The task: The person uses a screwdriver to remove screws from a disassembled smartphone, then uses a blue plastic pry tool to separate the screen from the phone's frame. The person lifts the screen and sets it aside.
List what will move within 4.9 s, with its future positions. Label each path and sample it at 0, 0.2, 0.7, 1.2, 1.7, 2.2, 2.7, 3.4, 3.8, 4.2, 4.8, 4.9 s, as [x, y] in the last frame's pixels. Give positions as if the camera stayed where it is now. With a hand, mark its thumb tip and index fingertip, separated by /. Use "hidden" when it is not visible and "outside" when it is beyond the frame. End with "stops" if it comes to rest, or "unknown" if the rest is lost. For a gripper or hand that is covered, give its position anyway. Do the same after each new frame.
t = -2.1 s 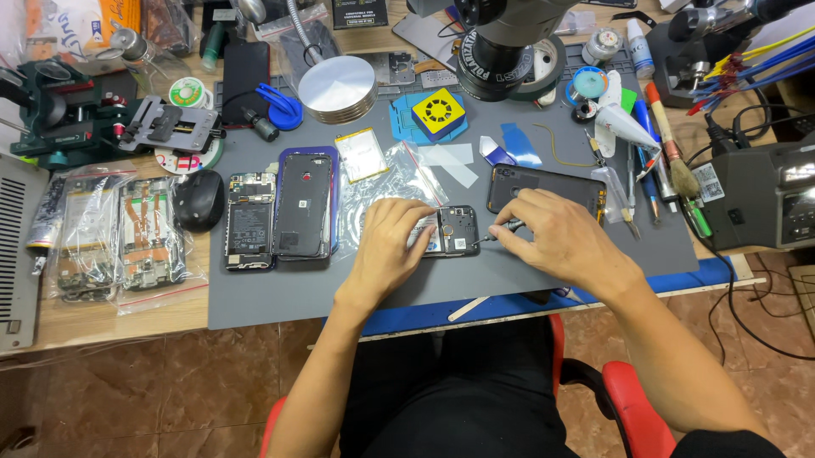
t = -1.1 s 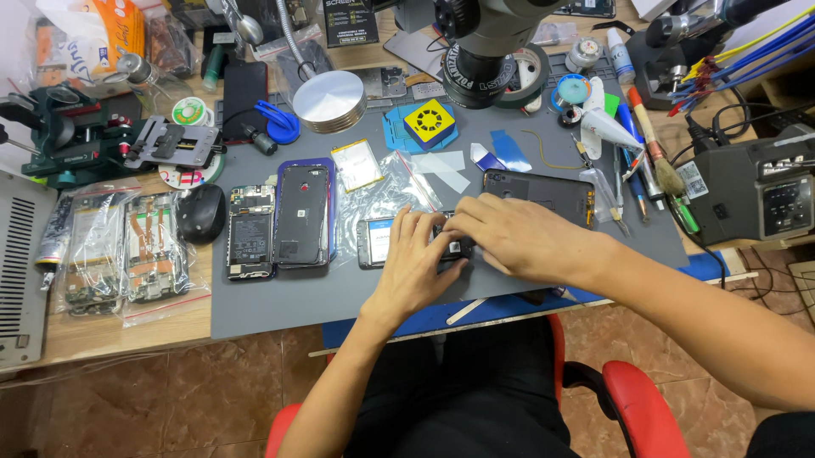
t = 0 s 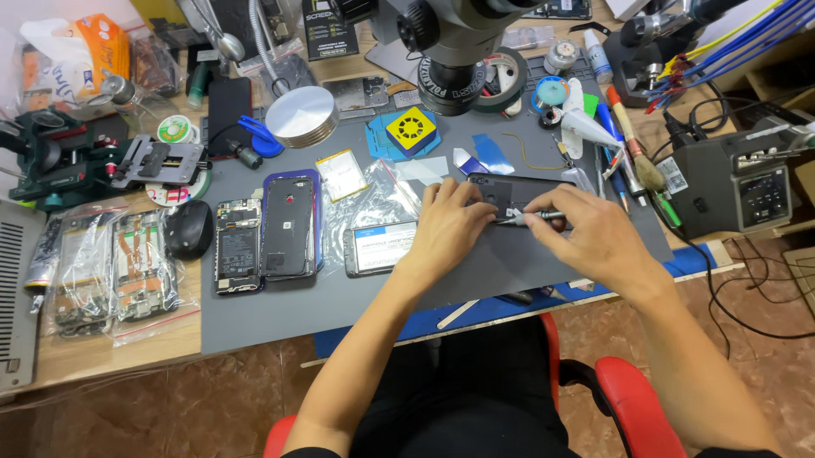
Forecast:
gray precision screwdriver: [532, 218] [515, 238] [486, 244] hidden hidden hidden hidden [570, 203] [559, 215] [491, 239] stops
left hand: [493, 217]/[487, 212] [455, 212]/[471, 199] [394, 233]/[408, 216] [397, 235]/[407, 218] [432, 255]/[435, 240] [454, 254]/[446, 251] [454, 258]/[449, 253] [488, 219]/[478, 217] [441, 200]/[452, 196] [420, 242]/[424, 237] [409, 246]/[424, 248] [406, 247]/[423, 249]
right hand: [524, 220]/[528, 212] [500, 243]/[503, 236] [476, 244]/[480, 241] [451, 248]/[472, 242] [453, 247]/[457, 232] [461, 261]/[441, 236] [455, 262]/[451, 227] [566, 202]/[568, 195] [560, 220]/[559, 206] [492, 244]/[485, 232] stops

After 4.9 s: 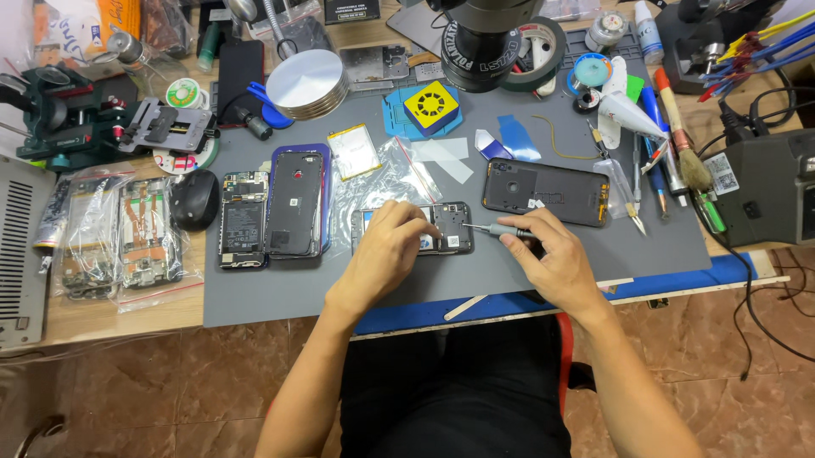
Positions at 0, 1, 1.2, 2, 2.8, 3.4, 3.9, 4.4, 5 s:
gray precision screwdriver: [504, 230] [476, 223] [471, 222] [479, 235] [475, 239] [496, 240] [506, 247] [556, 206] [531, 219]
left hand: [418, 234]/[436, 237] [418, 236]/[434, 236] [415, 236]/[434, 230] [429, 248]/[430, 235] [438, 251]/[434, 233] [432, 243]/[429, 238] [429, 239]/[428, 233] [505, 194]/[502, 192] [424, 233]/[424, 227]
right hand: [503, 236]/[500, 222] [469, 228]/[470, 218] [465, 224]/[467, 218] [473, 233]/[474, 231] [474, 238]/[472, 234] [497, 237]/[491, 234] [497, 245]/[495, 239] [567, 211]/[555, 203] [537, 214]/[527, 208]

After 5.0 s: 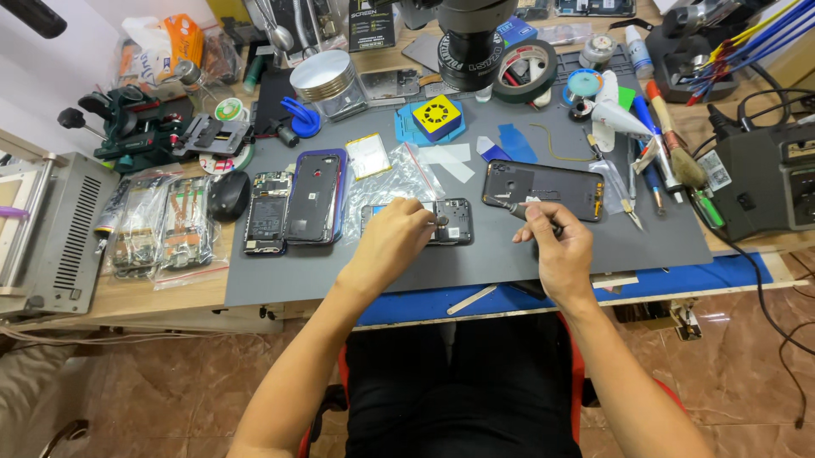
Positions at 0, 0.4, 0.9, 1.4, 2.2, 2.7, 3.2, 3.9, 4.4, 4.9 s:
gray precision screwdriver: [527, 214] [518, 217] [520, 219] [519, 219] [518, 220] [530, 215] [532, 217] [536, 216] [556, 207] [503, 226]
left hand: [430, 230]/[429, 225] [435, 221]/[434, 220] [436, 224]/[433, 216] [442, 212]/[441, 211] [438, 223]/[466, 208] [439, 217]/[474, 196] [445, 200]/[466, 184] [440, 232]/[435, 223] [516, 194]/[516, 194] [415, 228]/[432, 218]
right hand: [532, 208]/[523, 204] [524, 210]/[516, 210] [524, 211]/[515, 212] [525, 214]/[516, 213] [523, 214]/[515, 213] [540, 211]/[527, 210] [540, 210]/[531, 209] [543, 210]/[533, 207] [565, 206]/[552, 203] [494, 226]/[496, 219]

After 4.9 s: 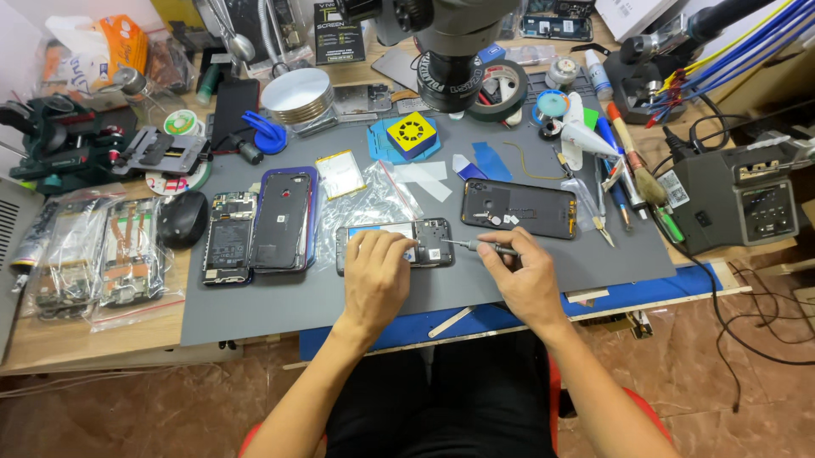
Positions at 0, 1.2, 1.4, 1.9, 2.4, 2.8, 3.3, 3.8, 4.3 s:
gray precision screwdriver: [486, 247] hidden hidden hidden hidden [430, 228] [468, 231] [507, 231] [546, 221]
left hand: [396, 250]/[414, 240] [410, 258]/[404, 254] [412, 253]/[408, 251] [408, 251]/[410, 250] [411, 252]/[412, 250] [401, 251]/[407, 240] [404, 247]/[407, 235] [425, 248]/[420, 251] [477, 219]/[475, 213]
right hand: [477, 247]/[479, 239] [418, 234]/[417, 231] [430, 231]/[423, 226] [429, 243]/[415, 217] [419, 233]/[418, 204] [431, 241]/[435, 221] [460, 231]/[460, 220] [504, 232]/[500, 224] [552, 220]/[548, 215]

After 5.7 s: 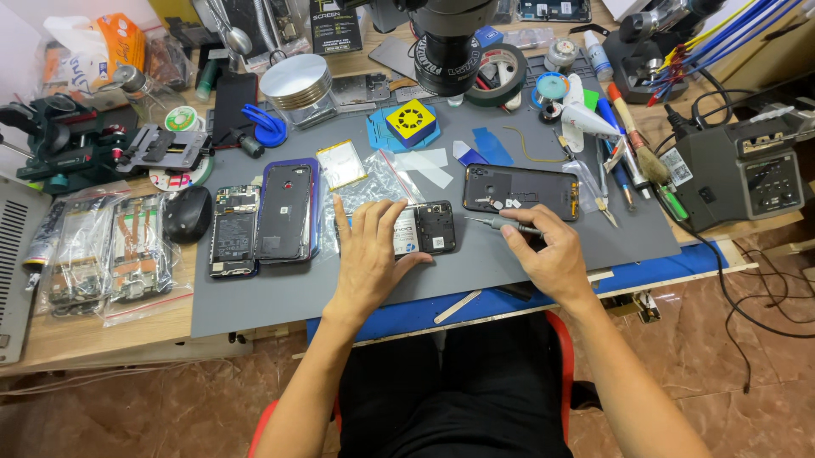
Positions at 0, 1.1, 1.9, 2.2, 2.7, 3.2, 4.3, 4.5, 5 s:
gray precision screwdriver: [507, 225] [507, 225] [495, 236] [498, 234] [607, 193] [604, 192] stops
left hand: [429, 258]/[403, 197] [431, 255]/[403, 207] [440, 250]/[436, 213] [434, 251]/[437, 213] [433, 250]/[434, 209] stops
right hand: [503, 225]/[502, 212] [504, 226]/[503, 214] [491, 235]/[489, 225] [492, 236]/[493, 226] [593, 185]/[603, 173] [596, 183]/[604, 186] [513, 224]/[499, 227] [482, 225]/[469, 232] [462, 218]/[452, 216]

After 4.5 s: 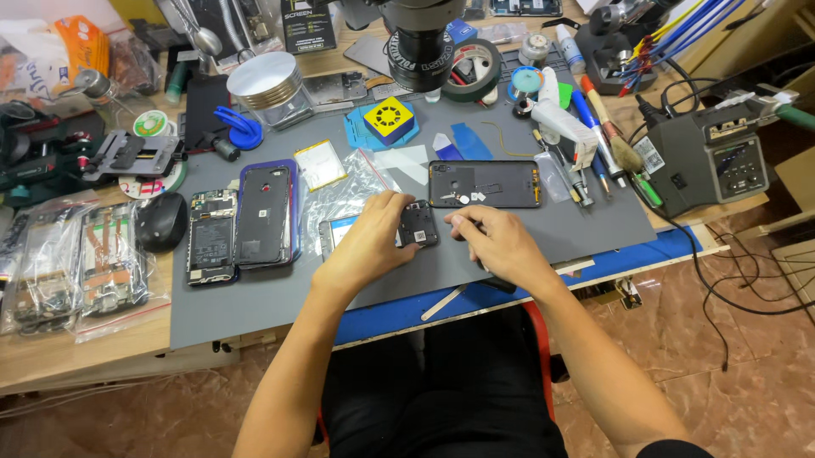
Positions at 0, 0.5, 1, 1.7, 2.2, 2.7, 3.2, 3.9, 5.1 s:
left hand: [412, 253]/[412, 201] [412, 253]/[413, 203] [412, 252]/[415, 204] [413, 251]/[415, 205] [410, 252]/[411, 203] [412, 252]/[413, 215] [413, 252]/[414, 218] [411, 251]/[412, 219] [425, 244]/[419, 210]
right hand: [462, 219]/[450, 227] [442, 213]/[433, 212] [447, 214]/[436, 217] [427, 222]/[422, 225] [560, 189]/[560, 181] [584, 207]/[588, 192] [586, 177]/[590, 175] [470, 244]/[466, 242] [446, 223]/[445, 222]

